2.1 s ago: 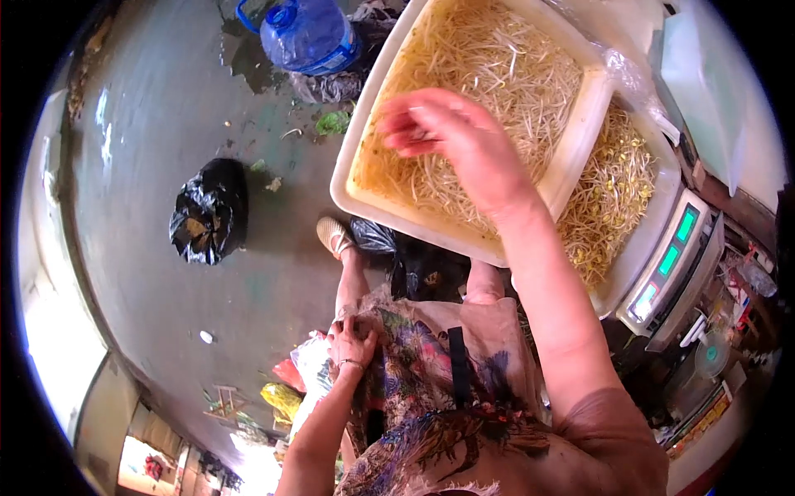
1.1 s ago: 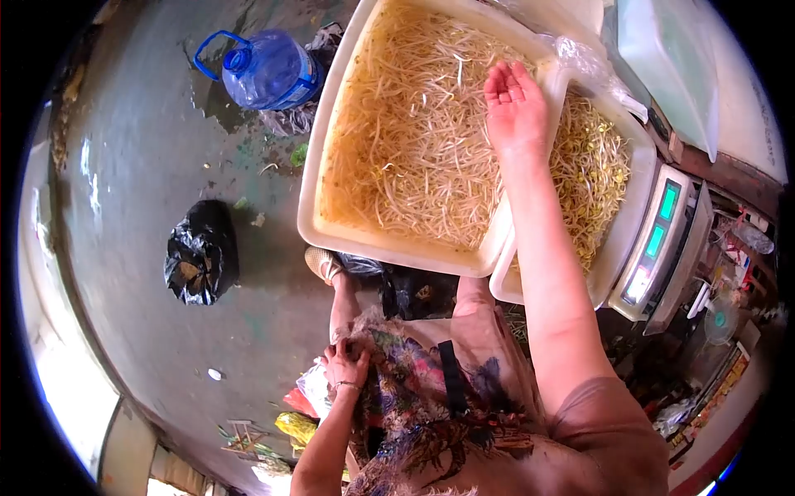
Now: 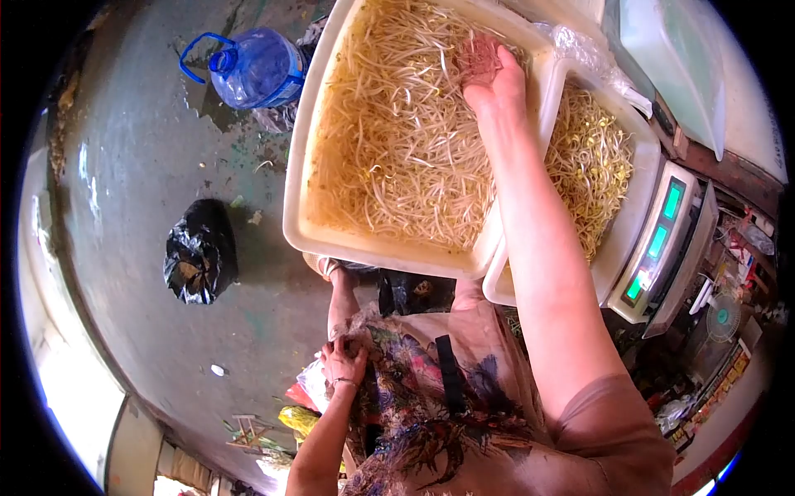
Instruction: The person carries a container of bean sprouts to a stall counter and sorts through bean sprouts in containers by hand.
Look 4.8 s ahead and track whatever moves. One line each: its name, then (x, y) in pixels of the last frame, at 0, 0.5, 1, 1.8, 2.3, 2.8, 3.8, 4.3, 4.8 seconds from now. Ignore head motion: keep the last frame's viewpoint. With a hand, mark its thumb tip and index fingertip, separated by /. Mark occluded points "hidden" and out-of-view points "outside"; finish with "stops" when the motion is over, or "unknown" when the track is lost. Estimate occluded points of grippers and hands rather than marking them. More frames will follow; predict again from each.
small bunch of bean sprout scraps: (478, 62) (475, 63) (476, 80) hidden hidden hidden hidden hidden hidden
right hand: (504, 45)/(487, 35) (498, 45)/(481, 34) (500, 58)/(476, 50) (204, 189)/(209, 183) (438, 98)/(412, 94) (432, 113)/(409, 107) (415, 124)/(393, 115) (423, 124)/(394, 116) (397, 134)/(368, 135)

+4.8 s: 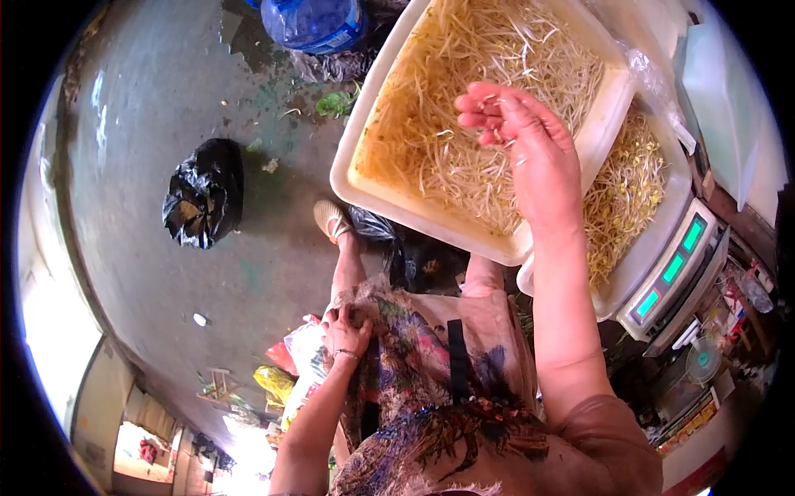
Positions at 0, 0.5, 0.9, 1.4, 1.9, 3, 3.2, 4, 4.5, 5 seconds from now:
right hand: (509, 100)/(472, 91) (247, 123)/(245, 105) (477, 58)/(444, 52) (471, 83)/(445, 80) (467, 80)/(439, 75) (277, 96)/(277, 71) (371, 66)/(367, 48) (434, 106)/(418, 98) (436, 100)/(408, 95) (454, 98)/(414, 90)

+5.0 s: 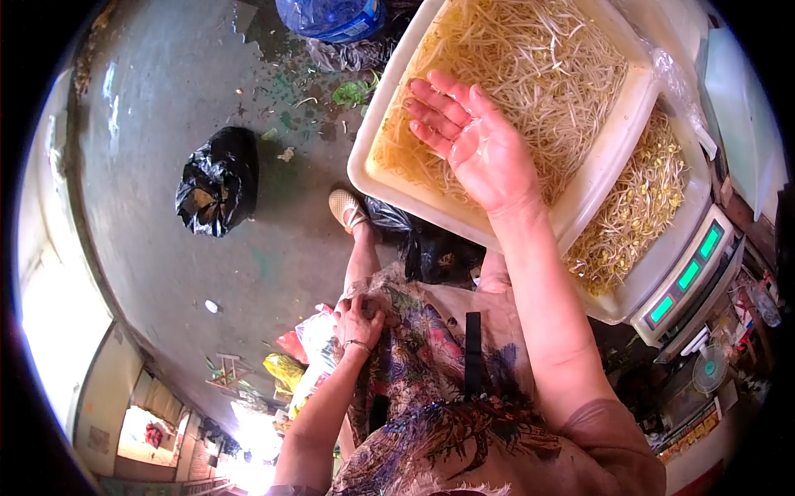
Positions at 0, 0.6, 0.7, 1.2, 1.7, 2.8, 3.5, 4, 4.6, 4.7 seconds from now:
small bunch of bean sprout scraps: hidden hidden hidden hidden hidden (564, 62) (601, 102) (550, 123) (523, 114) (524, 113)
right hand: (478, 89)/(436, 80) (222, 191)/(197, 199) (145, 216)/(143, 225) (489, 47)/(470, 41) (620, 60)/(599, 45) (595, 59)/(580, 44) (618, 87)/(599, 74) (565, 101)/(544, 94) (541, 89)/(518, 83) (545, 87)/(520, 81)

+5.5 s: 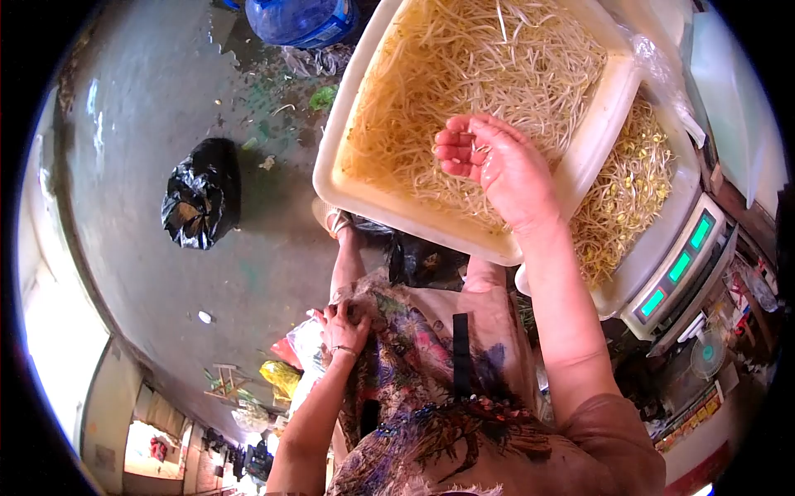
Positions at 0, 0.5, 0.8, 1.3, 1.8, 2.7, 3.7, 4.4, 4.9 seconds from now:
small bunch of bean sprout scraps: (476, 151) (459, 158) (449, 162) (460, 132) (438, 127) (423, 140) (450, 108) (463, 129) (533, 113)
right hand: (483, 121)/(458, 124) (456, 128)/(437, 129) (449, 131)/(425, 137) (463, 101)/(439, 102) (438, 97)/(421, 96) (417, 116)/(403, 115) (449, 79)/(430, 77) (478, 106)/(453, 107) (542, 94)/(527, 86)

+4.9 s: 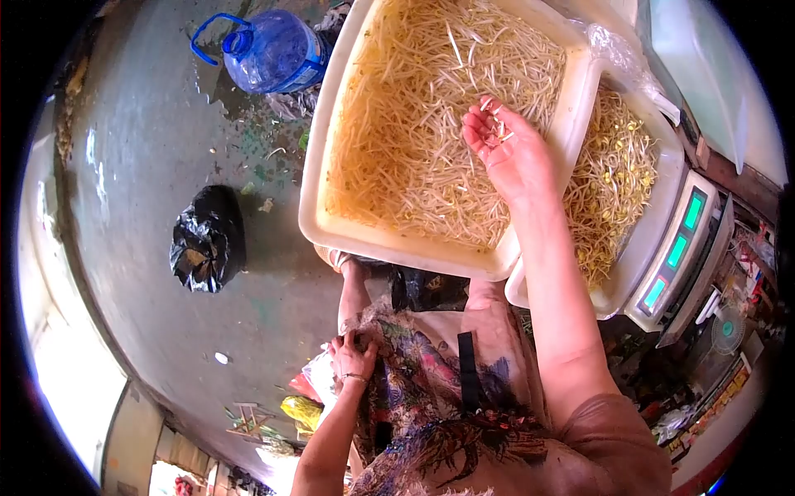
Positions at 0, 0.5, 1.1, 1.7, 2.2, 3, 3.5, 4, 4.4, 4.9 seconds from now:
small bunch of bean sprout scraps: (494, 129) (474, 116) (470, 128) (277, 201) hidden hidden hidden hidden hidden hidden
small bunch of bean sprout scraps: hidden hidden hidden hidden hidden hidden (509, 56) (498, 50) (492, 46) (531, 67)
right hand: (500, 109)/(485, 104) (481, 92)/(466, 89) (486, 100)/(453, 93) (283, 179)/(256, 187) (225, 129)/(213, 108) (534, 46)/(523, 42) (526, 40)/(513, 35) (515, 30)/(500, 26) (510, 30)/(494, 24) (551, 50)/(529, 40)

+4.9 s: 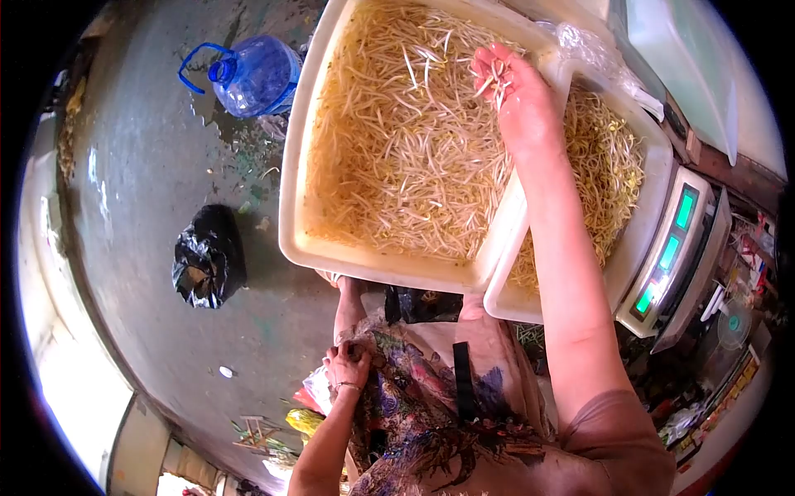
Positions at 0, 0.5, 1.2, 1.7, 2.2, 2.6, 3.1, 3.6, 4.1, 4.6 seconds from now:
small bunch of bean sprout scraps: (496, 77) (455, 59) (442, 48) (448, 70) (131, 246) hidden hidden hidden hidden hidden
left hand: (366, 356)/(349, 346) (366, 355)/(349, 345) (366, 356)/(350, 344) (365, 355)/(350, 345) (352, 354)/(334, 339) (348, 351)/(331, 336) (449, 349)/(435, 330) (504, 318)/(493, 311) (503, 323)/(489, 322) (602, 190)/(610, 147)
right hand: (514, 56)/(492, 49) (470, 35)/(456, 33) (467, 24)/(440, 23) (473, 36)/(434, 30) (112, 232)/(108, 260) (376, 220)/(382, 168) (552, 225)/(594, 167) (556, 229)/(593, 172) (591, 224)/(610, 181) (598, 198)/(622, 173)

